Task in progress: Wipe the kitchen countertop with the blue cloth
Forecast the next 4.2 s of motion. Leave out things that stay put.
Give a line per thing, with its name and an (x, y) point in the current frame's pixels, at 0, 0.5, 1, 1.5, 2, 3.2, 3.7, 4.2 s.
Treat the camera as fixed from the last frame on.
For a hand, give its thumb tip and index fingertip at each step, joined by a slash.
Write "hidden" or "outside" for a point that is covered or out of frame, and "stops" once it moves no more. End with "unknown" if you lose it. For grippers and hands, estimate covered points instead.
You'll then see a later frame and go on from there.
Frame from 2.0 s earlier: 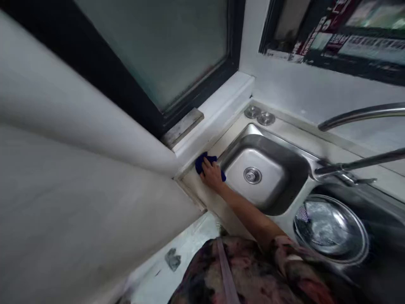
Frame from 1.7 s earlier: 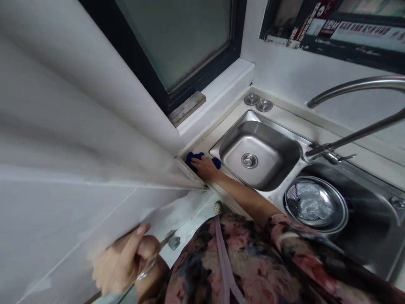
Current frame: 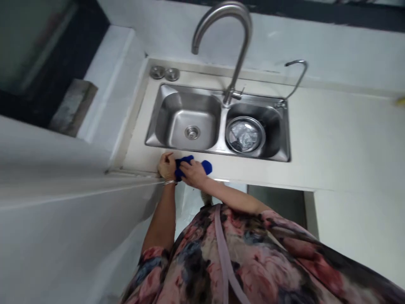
blue cloth: (192, 167) (251, 177) (273, 174) (219, 168) (308, 170) (260, 161) (345, 186) (363, 164)
left hand: (169, 157)/(173, 154) (170, 155)/(172, 152) (173, 156)/(174, 152) (170, 155)/(172, 152) (173, 155)/(171, 150) (197, 158)/(197, 154) (197, 158)/(197, 154) (197, 157)/(194, 156)
right hand: (183, 178)/(181, 170) (244, 183)/(246, 174) (261, 171)/(268, 162) (211, 178)/(207, 166) (298, 173)/(304, 163) (252, 166)/(253, 153) (337, 182)/(348, 176) (355, 154)/(368, 152)

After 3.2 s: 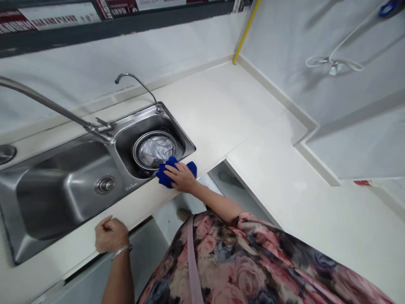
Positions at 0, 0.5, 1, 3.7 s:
blue cloth: (175, 172) (243, 142) (243, 118) (166, 99)
left hand: (107, 224)/(109, 217) (105, 225)/(107, 218) (105, 224)/(107, 222) (102, 226)/(104, 235)
right hand: (171, 181)/(164, 171) (237, 143)/(240, 133) (234, 115)/(240, 109) (160, 101)/(157, 93)

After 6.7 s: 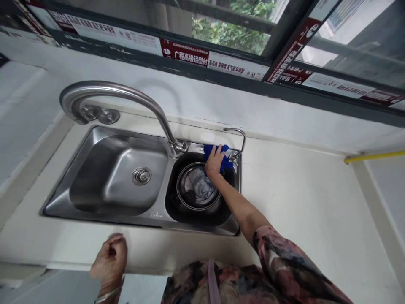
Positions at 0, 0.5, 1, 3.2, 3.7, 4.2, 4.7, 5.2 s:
blue cloth: (218, 157) (195, 150) (200, 152) (244, 147) (246, 165) (244, 208) (264, 248) (266, 189)
right hand: (212, 158)/(216, 145) (190, 155)/(182, 147) (196, 159)/(188, 150) (243, 146)/(245, 136) (244, 165)/(236, 156) (241, 208)/(235, 194) (262, 247)/(266, 232) (265, 188)/(271, 177)

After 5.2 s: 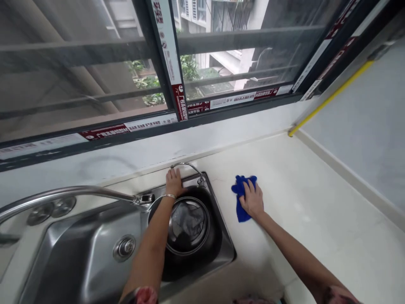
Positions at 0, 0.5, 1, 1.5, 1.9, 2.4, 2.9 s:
blue cloth: (244, 195) (199, 169) (201, 168) (259, 152) (279, 152) (223, 168) (209, 158)
right hand: (243, 195)/(243, 182) (198, 171)/(190, 165) (203, 167)/(194, 165) (261, 150)/(259, 146) (277, 144)/(278, 143) (221, 166)/(217, 160) (207, 157)/(199, 154)

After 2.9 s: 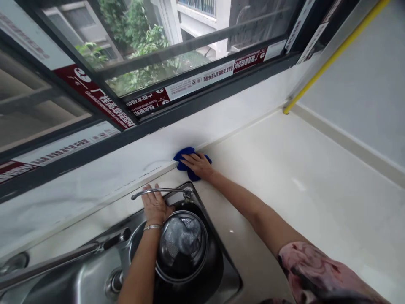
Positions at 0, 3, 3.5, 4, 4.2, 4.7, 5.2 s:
blue cloth: (192, 163) (276, 130) (272, 125) (227, 165) (249, 155) (258, 137) (209, 179)
right hand: (189, 163)/(179, 160) (280, 127)/(274, 119) (259, 122)/(260, 120) (223, 166)/(216, 166) (258, 150)/(252, 146) (253, 140)/(255, 128) (210, 183)/(199, 174)

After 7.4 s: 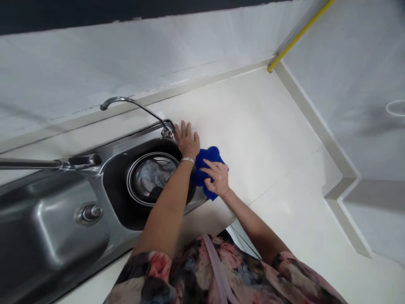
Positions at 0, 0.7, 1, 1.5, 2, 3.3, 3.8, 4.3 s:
blue cloth: (209, 171) (288, 198) (275, 194) (291, 152) (207, 170) (296, 130) (234, 113) (231, 186)
right hand: (207, 180)/(200, 173) (305, 207)/(303, 198) (283, 193)/(290, 187) (294, 150)/(301, 148) (210, 171)/(209, 157) (286, 123)/(297, 122) (221, 125)/(224, 109) (230, 203)/(225, 188)

